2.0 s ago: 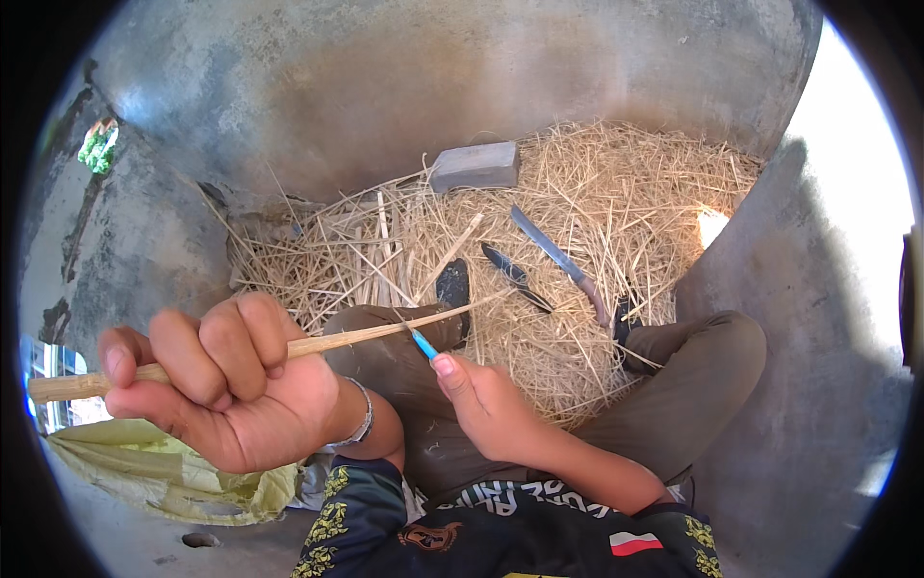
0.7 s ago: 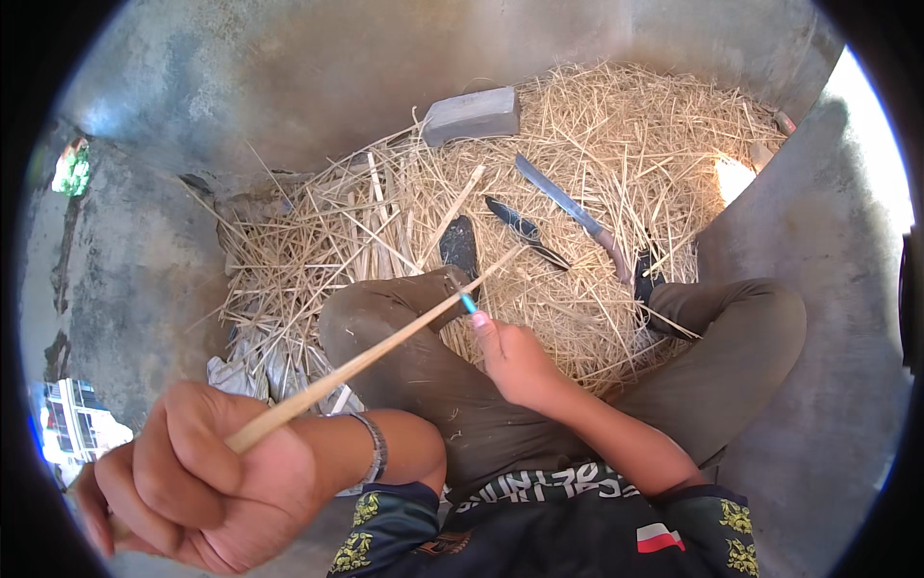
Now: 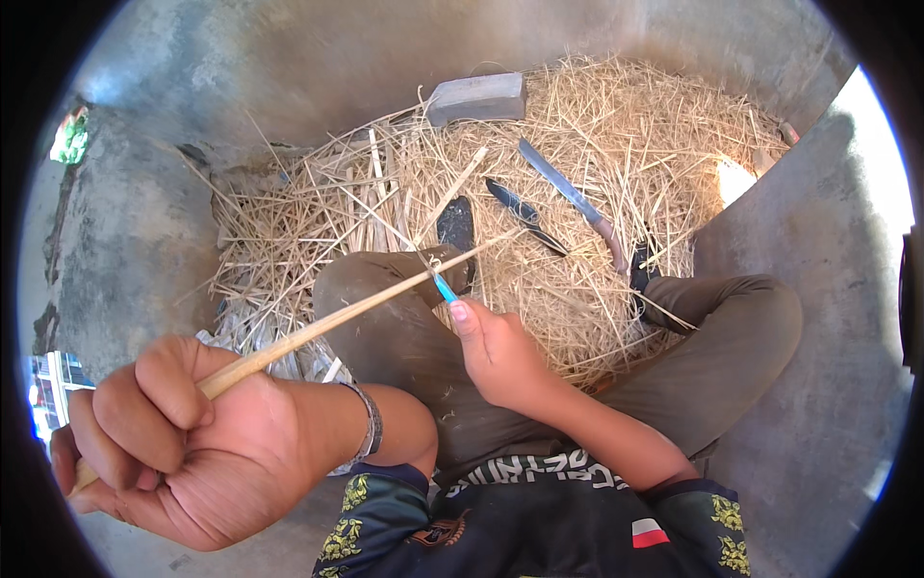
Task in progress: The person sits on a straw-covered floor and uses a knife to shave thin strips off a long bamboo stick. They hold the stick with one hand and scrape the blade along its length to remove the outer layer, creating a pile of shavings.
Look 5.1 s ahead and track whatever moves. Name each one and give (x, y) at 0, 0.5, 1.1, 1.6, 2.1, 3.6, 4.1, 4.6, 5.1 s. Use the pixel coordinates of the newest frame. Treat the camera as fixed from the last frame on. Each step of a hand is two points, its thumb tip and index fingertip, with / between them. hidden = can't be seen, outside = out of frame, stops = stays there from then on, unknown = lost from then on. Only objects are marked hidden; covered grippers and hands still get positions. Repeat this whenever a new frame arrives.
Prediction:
long bamboo stick: (325, 325) (339, 306) (338, 311) (335, 360) (370, 412) (280, 443) (280, 423) (387, 385) (368, 395)
blue utility knife: (446, 292) (473, 269) (496, 249) (382, 385) (401, 412) (385, 382) (437, 315) (472, 301) (423, 342)
right hand: (459, 305)/(468, 332) (479, 282)/(481, 303) (497, 258)/(493, 294) (394, 429)/(437, 429) (410, 457)/(457, 445) (394, 415)/(436, 423) (444, 341)/(470, 375) (468, 319)/(477, 349) (441, 363)/(459, 381)

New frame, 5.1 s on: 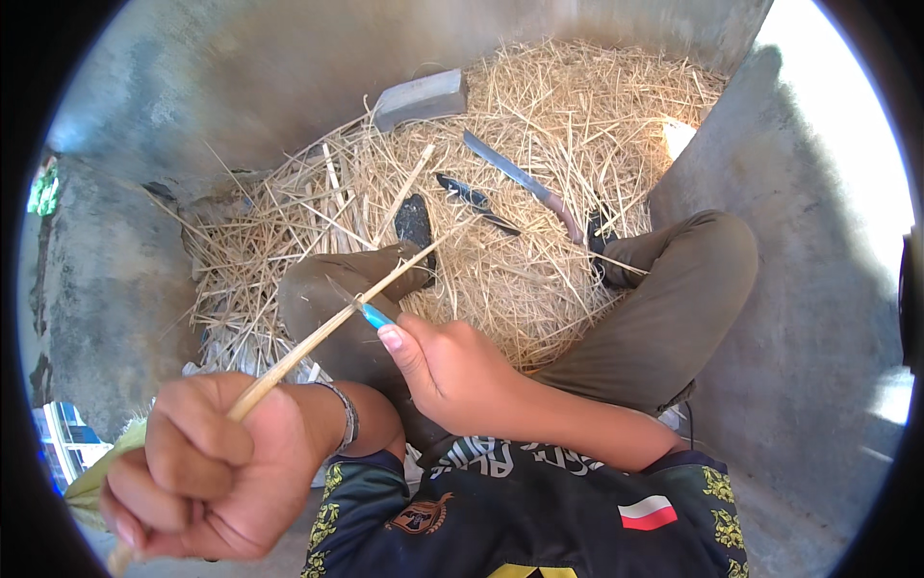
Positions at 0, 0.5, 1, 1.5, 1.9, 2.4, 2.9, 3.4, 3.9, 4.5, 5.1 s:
long bamboo stick: (310, 342) (238, 356) (208, 338) (230, 323) (242, 280) (262, 326) (269, 321) (256, 327) (288, 381) (283, 294) (432, 108)
blue utility knife: (375, 318) (378, 292) (395, 249) (465, 238) (373, 255) (381, 290) (379, 303) (380, 297) (441, 263) (478, 116) (500, 83)
left hand: (155, 559)/(148, 531) (114, 489)/(106, 456) (94, 474)/(89, 436) (87, 491)/(94, 469) (62, 419)/(72, 395) (107, 513)/(125, 495) (109, 515)/(104, 471) (92, 479)/(97, 437) outside/(142, 549) (201, 509)/(177, 445) (326, 335)/(270, 304)
right hand: (391, 332)/(415, 353) (389, 304)/(408, 332) (399, 269)/(413, 295) (464, 241)/(473, 273) (385, 259)/(400, 303) (396, 297)/(414, 324) (399, 295)/(414, 331) (401, 287)/(416, 329) (434, 239)/(426, 281) (452, 74)/(430, 81) (483, 48)/(465, 51)

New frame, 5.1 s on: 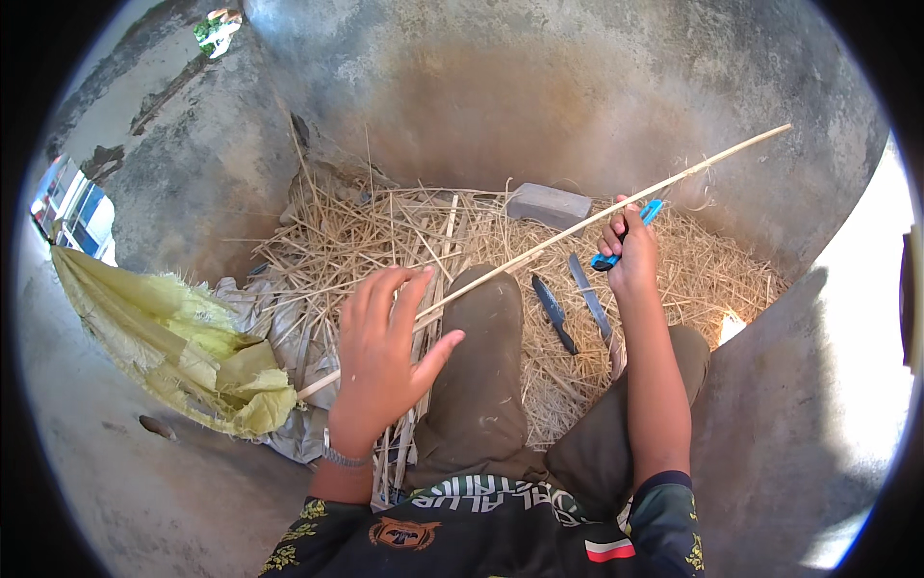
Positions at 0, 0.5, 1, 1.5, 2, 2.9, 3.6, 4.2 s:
long bamboo stick: (577, 227) (588, 235) (572, 170) (560, 146) (533, 167) (571, 166) (590, 181) (687, 231)
blue utility knife: (630, 234) (660, 222) (568, 241) (529, 266) (534, 267) (554, 276) (606, 238) (707, 223)
left hand: (448, 333)/(429, 287) (459, 332)/(462, 342) (477, 327)/(484, 335) (502, 290)/(507, 295) (510, 304)/(517, 320) (529, 326)/(528, 336) (533, 380)/(535, 400) (553, 412)/(536, 430)
right hand: (631, 204)/(618, 199) (652, 197)/(641, 187) (568, 250)/(573, 245) (537, 273)/(546, 273) (549, 266)/(552, 270) (566, 276)/(573, 278) (617, 222)/(623, 245) (710, 222)/(707, 229)

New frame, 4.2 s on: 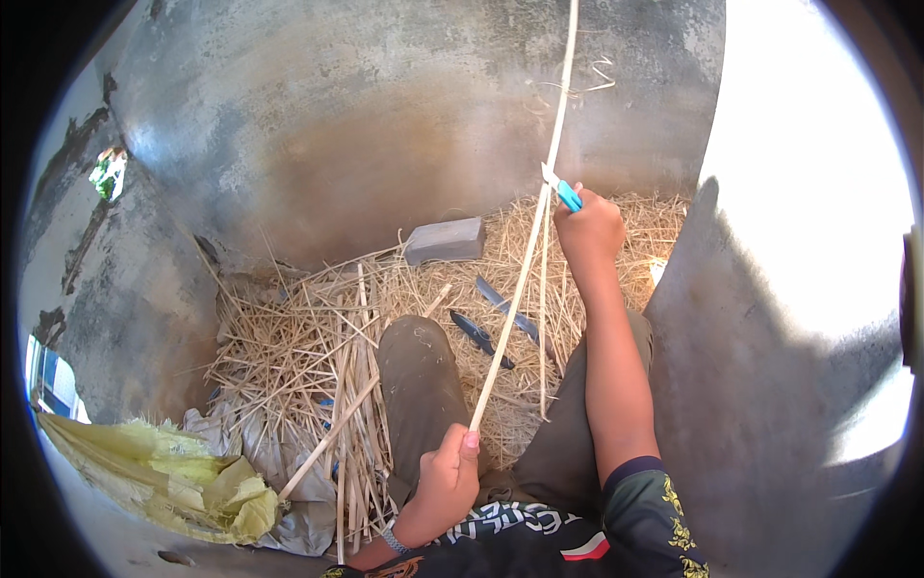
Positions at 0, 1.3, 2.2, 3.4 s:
long bamboo stick: (539, 217) (505, 297) (508, 265) (484, 257)
blue utility knife: (569, 197) (503, 303) (518, 284) (496, 321)
left hand: (474, 435)/(469, 455) (424, 475)/(423, 489) (441, 454)/(436, 463) (435, 459)/(429, 474)
right hand: (570, 194)/(572, 202) (513, 311)/(525, 310) (532, 296)/(538, 301) (503, 314)/(511, 314)

